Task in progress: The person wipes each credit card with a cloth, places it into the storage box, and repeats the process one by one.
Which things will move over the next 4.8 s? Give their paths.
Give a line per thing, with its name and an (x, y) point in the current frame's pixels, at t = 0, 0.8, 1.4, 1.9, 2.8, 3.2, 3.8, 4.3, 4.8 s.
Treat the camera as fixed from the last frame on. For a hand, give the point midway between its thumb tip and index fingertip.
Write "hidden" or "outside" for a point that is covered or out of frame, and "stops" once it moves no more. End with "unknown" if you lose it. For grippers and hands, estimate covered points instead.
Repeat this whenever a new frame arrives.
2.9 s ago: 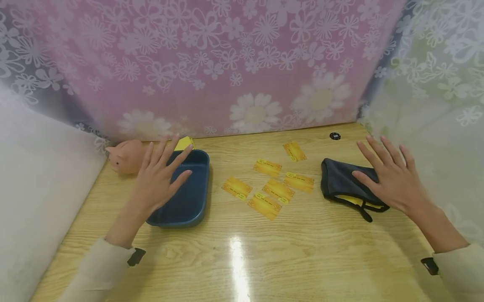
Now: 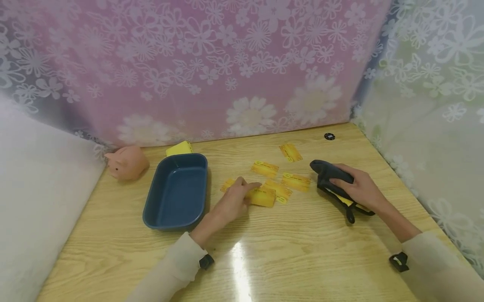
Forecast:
dark gray and yellow cloth: (338, 185) (306, 183) (278, 193) (288, 184) (318, 179) (297, 177) (274, 178) (270, 181) (281, 173)
yellow credit card: (262, 196) (266, 179) (265, 178) (265, 178) (269, 173) (266, 172) (257, 167) (259, 165) (261, 163)
left hand: (260, 192) (264, 179) (268, 173) (268, 174) (265, 175) (265, 173) (261, 163) stops
right hand: (333, 173) (304, 167) (273, 178) (287, 170) (317, 162) (296, 162) (273, 163) (269, 166) (278, 157)

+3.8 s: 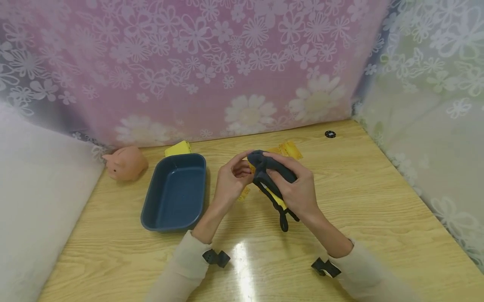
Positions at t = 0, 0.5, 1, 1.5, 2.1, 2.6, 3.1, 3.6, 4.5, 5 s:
dark gray and yellow cloth: (271, 179) (268, 182) (279, 174) (302, 159) (289, 164) (269, 178) (270, 178) (286, 167) (302, 157) (303, 154)
yellow credit card: (255, 167) (257, 165) (258, 163) (255, 155) (260, 159) (260, 159) (260, 158) (260, 158) (256, 154) (256, 164)
left hand: (259, 163) (259, 164) (261, 162) (251, 156) (258, 159) (260, 160) (260, 161) (258, 158) (250, 152) (252, 159)
right hand: (271, 163) (267, 166) (277, 157) (301, 141) (290, 146) (268, 163) (268, 163) (286, 149) (304, 138) (307, 135)

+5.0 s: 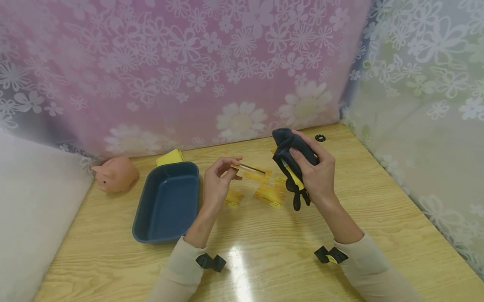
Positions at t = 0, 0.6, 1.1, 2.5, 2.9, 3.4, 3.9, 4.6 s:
dark gray and yellow cloth: (294, 159) (287, 162) (271, 173) (275, 171) (296, 158) (279, 166) (258, 185) (264, 178)
yellow credit card: (249, 170) (250, 159) (251, 163) (251, 160) (250, 158) (250, 159) (255, 159) (254, 160)
right hand: (297, 140) (290, 144) (271, 157) (276, 154) (298, 141) (281, 150) (258, 169) (265, 162)

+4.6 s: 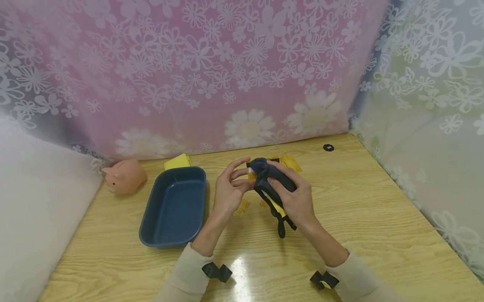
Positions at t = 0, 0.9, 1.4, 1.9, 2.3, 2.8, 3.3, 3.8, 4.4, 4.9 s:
dark gray and yellow cloth: (272, 186) (295, 173) (283, 180) (269, 191) (274, 186) (294, 173) (311, 172) (321, 186) (320, 190) (322, 193)
yellow credit card: (262, 168) (257, 165) (255, 166) (263, 166) (258, 169) (253, 167) (217, 169) (183, 178) (189, 193) (191, 197)
left hand: (257, 170) (251, 166) (251, 166) (256, 169) (254, 169) (247, 167) (210, 168) (175, 177) (183, 190) (183, 189)
right hand: (273, 171) (297, 156) (285, 163) (270, 174) (276, 170) (296, 157) (314, 155) (321, 168) (319, 172) (321, 174)

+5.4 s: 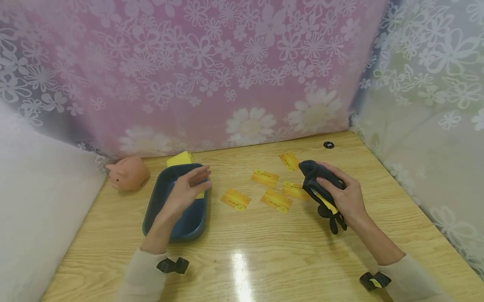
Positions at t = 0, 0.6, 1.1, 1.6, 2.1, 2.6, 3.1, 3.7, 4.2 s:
left hand: (217, 174) (249, 193) (243, 203) (243, 205) (244, 210) (244, 206) (243, 206) (242, 207) (247, 208)

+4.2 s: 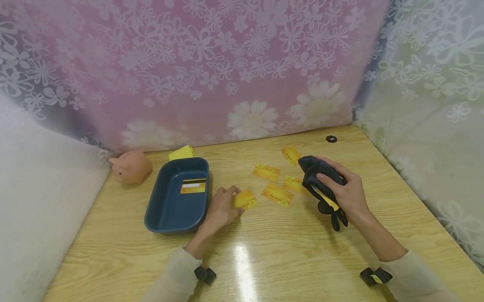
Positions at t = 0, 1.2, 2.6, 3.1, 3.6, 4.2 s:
dark gray and yellow cloth: (323, 184) (276, 173) (280, 170) (298, 157) (262, 181) (263, 181)
yellow credit card: (243, 199) (252, 162) (253, 158) (251, 155) (254, 155) (258, 157)
left hand: (248, 201) (253, 165) (250, 159) (246, 158) (250, 159) (252, 160)
right hand: (322, 165) (279, 154) (280, 152) (300, 140) (262, 164) (262, 165)

